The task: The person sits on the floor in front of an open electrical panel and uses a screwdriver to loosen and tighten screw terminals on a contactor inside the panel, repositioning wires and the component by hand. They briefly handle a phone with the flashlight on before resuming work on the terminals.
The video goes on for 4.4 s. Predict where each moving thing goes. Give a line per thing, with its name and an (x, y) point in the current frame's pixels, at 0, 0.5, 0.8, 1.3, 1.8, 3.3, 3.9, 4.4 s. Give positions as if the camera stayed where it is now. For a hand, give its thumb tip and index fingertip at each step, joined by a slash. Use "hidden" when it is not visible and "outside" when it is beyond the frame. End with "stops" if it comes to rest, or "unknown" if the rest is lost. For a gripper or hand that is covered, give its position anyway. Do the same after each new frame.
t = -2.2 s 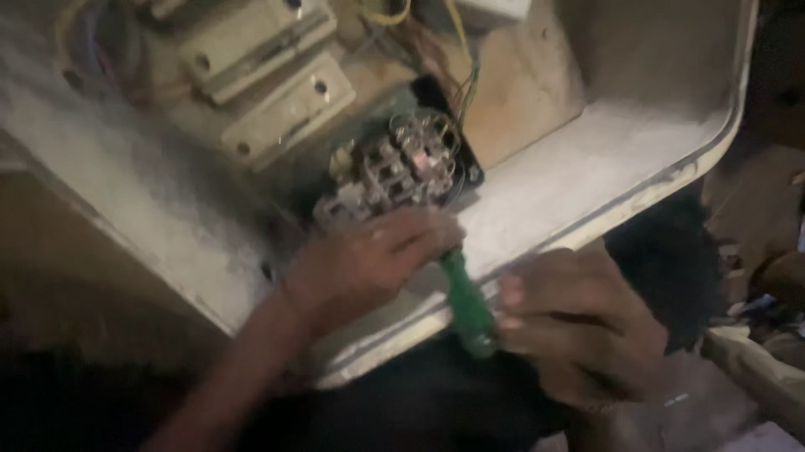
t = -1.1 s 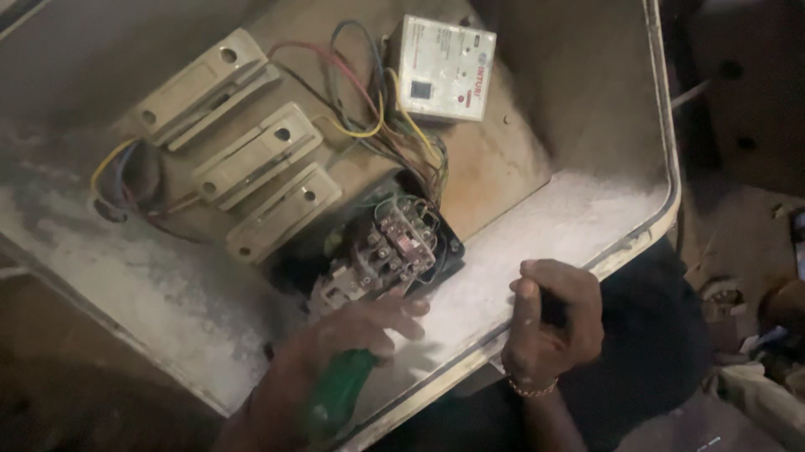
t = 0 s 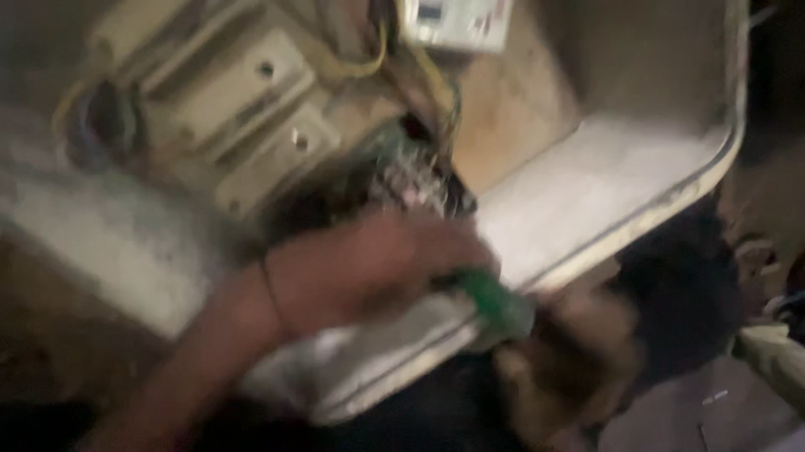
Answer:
green-handled screwdriver: (478, 291) (415, 295) (401, 319) (446, 257) (421, 262) hidden (434, 243) (436, 248)
left hand: (454, 283)/(498, 283) (409, 246)/(432, 243) (372, 286)/(414, 264) (391, 262)/(430, 226) (378, 250)/(425, 222) (418, 219)/(428, 203) (422, 228)/(425, 214) (413, 228)/(426, 212)
right hand: (480, 329)/(513, 314) (391, 354)/(421, 330) (365, 372)/(390, 361) (440, 302)/(481, 289) (408, 324)/(441, 297) (477, 298)/(433, 290) (480, 319)/(453, 291) (460, 340)/(448, 300)

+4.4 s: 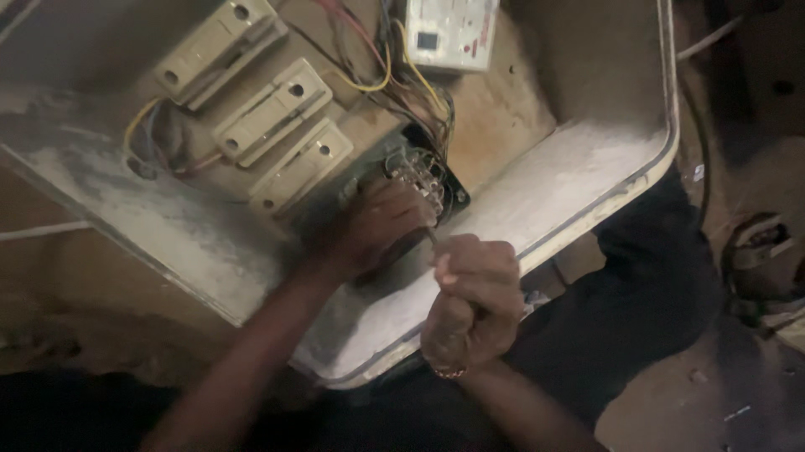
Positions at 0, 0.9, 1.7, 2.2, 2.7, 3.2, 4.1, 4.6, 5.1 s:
green-handled screwdriver: (436, 245) (336, 341) (430, 259) (418, 253) (404, 262) (427, 249) hidden hidden hidden
left hand: (417, 233)/(428, 218) (379, 296)/(401, 271) (403, 247)/(425, 224) (403, 247)/(426, 216) (401, 246)/(419, 223) (405, 247)/(433, 219) (421, 234)/(436, 219) (415, 233)/(432, 219) (414, 249)/(435, 225)
right hand: (457, 310)/(446, 281) (429, 406)/(446, 383) (563, 244)/(593, 224) (557, 245)/(588, 225) (549, 247)/(576, 230) (508, 307)/(504, 250) (480, 269)/(444, 274) (478, 260)/(438, 257) (491, 280)/(450, 281)

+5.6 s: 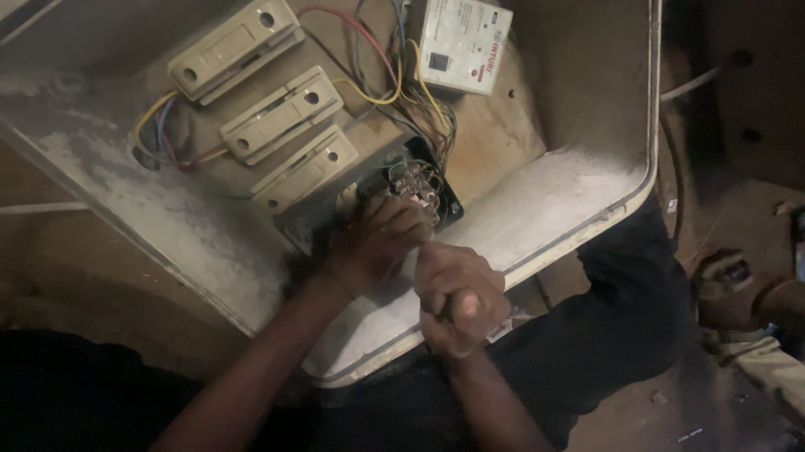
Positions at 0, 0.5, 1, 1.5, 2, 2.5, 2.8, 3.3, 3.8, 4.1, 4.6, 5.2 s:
green-handled screwdriver: hidden (431, 286) (448, 290) (408, 261) (354, 221) (274, 163) (264, 209) (278, 222) (312, 250) (284, 249) (276, 260) (248, 330)
black smartphone: hidden hidden hidden hidden hidden hidden hidden hidden outside outside (503, 405) (561, 449)
left hand: (412, 254)/(424, 237) (402, 256)/(420, 237) (414, 249)/(425, 235) (418, 249)/(424, 224) (392, 210)/(394, 193) (296, 171)/(326, 181) (289, 198)/(320, 181) (293, 237)/(326, 235) (310, 251)/(324, 224) (335, 265)/(329, 218) (321, 278)/(329, 255) (316, 323)/(313, 325)
right hand: (431, 293)/(429, 296) (464, 309)/(439, 288) (445, 355)/(441, 309) (417, 271)/(412, 279) (611, 389)/(613, 364) (456, 400)/(459, 383) (447, 404)/(451, 383) (497, 433)/(493, 405) outside outside (556, 413)/(485, 394) (589, 441)/(511, 451)

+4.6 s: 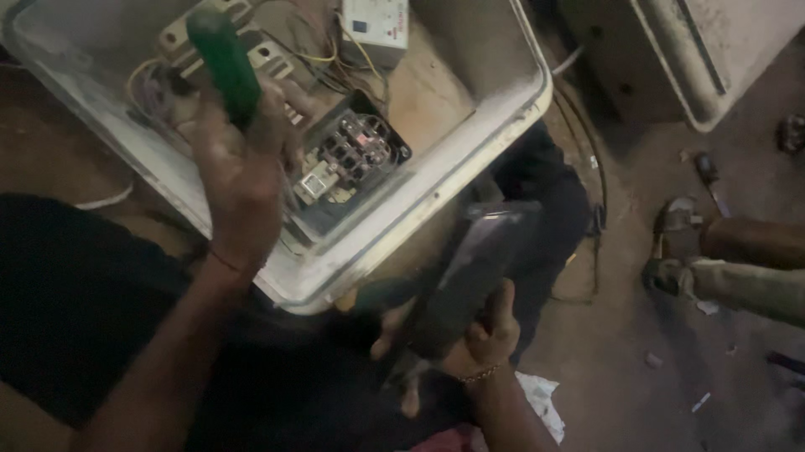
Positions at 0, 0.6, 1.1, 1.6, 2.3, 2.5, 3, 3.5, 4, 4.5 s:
green-handled screwdriver: (237, 90) (220, 148) (320, 147) (362, 158) (368, 164) (362, 159) (376, 163) (400, 173) (391, 188) hidden
black smartphone: (463, 286) (521, 313) (500, 324) (516, 284) (519, 281) (515, 287) (513, 288) (514, 288) (516, 288) (538, 319)
left hand: (271, 100)/(277, 100) (271, 139)/(272, 157) (370, 135)/(350, 154) (406, 151)/(378, 155) (383, 160)/(379, 161) (377, 157)/(375, 159) (395, 164)/(393, 159) (435, 175)/(434, 180) (416, 178)/(417, 186) (411, 175)/(397, 194)
right hand: (510, 285)/(444, 275) (544, 304)/(476, 318) (502, 300)/(443, 347) (501, 279)/(443, 319) (480, 279)/(427, 313) (476, 277)/(425, 310) (474, 279)/(424, 308) (475, 288)/(426, 311) (494, 285)/(445, 303) (530, 316)/(480, 319)

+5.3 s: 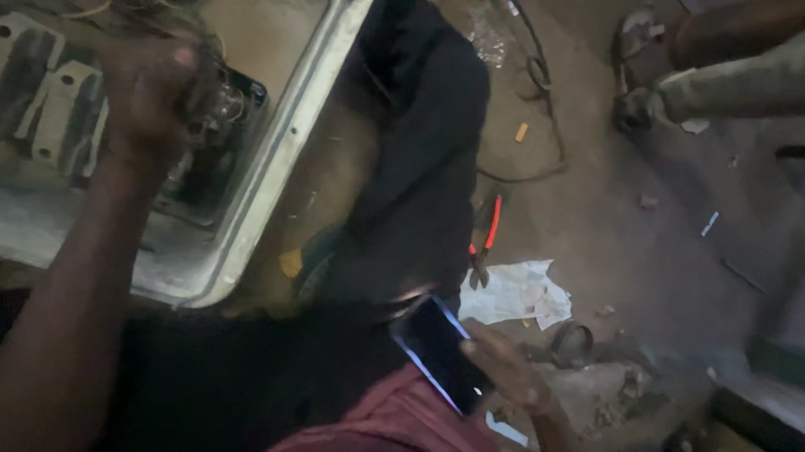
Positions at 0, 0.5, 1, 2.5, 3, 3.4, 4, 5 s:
green-handled screwdriver: hidden hidden hidden (238, 131) (223, 123) (207, 118) (181, 110) (221, 55)
black smartphone: (440, 354) (424, 320) (427, 304) stops
left hand: (184, 61)/(189, 116) (215, 51)/(225, 83) (261, 99)/(259, 84) (271, 175)/(261, 135) (241, 139)/(236, 119) (228, 139)/(215, 101) (228, 135)/(202, 100) (218, 128)/(127, 70)
right hand: (470, 347)/(461, 329) (429, 311)/(429, 293) (153, 82)/(164, 100) (196, 118)/(238, 153) (207, 139)/(186, 122) (241, 116)/(138, 102) (181, 149)/(164, 140) (220, 61)/(203, 21)

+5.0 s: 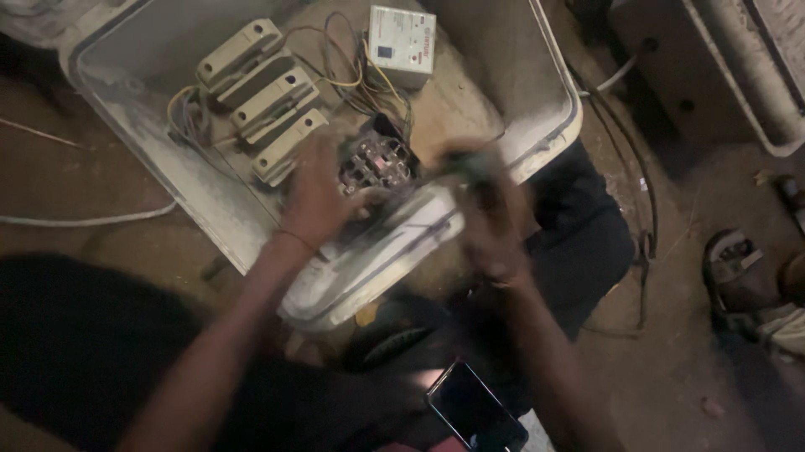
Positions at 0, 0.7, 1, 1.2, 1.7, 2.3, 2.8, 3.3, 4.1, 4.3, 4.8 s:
green-handled screwdriver: (447, 173) (602, 213) (684, 390) outside outside outside outside (503, 415) (540, 246) (462, 214) (439, 218)
black smartphone: (477, 408) (477, 408) (477, 408) (460, 413) outside outside (480, 447) hidden hidden hidden hidden
left hand: (382, 192)/(350, 134) (344, 217)/(329, 160) (468, 371)/(492, 360) (508, 428)/(520, 418) outside outside/(507, 445) outside outside (325, 192)/(326, 152) (346, 230)/(328, 184) (338, 236)/(330, 188)
right hand: (445, 177)/(447, 148) (675, 222)/(660, 196) outside/(753, 420) outside outside outside outside/(493, 445) (486, 441)/(504, 423) (570, 279)/(625, 260) (484, 239)/(527, 209) (463, 233)/(495, 213)

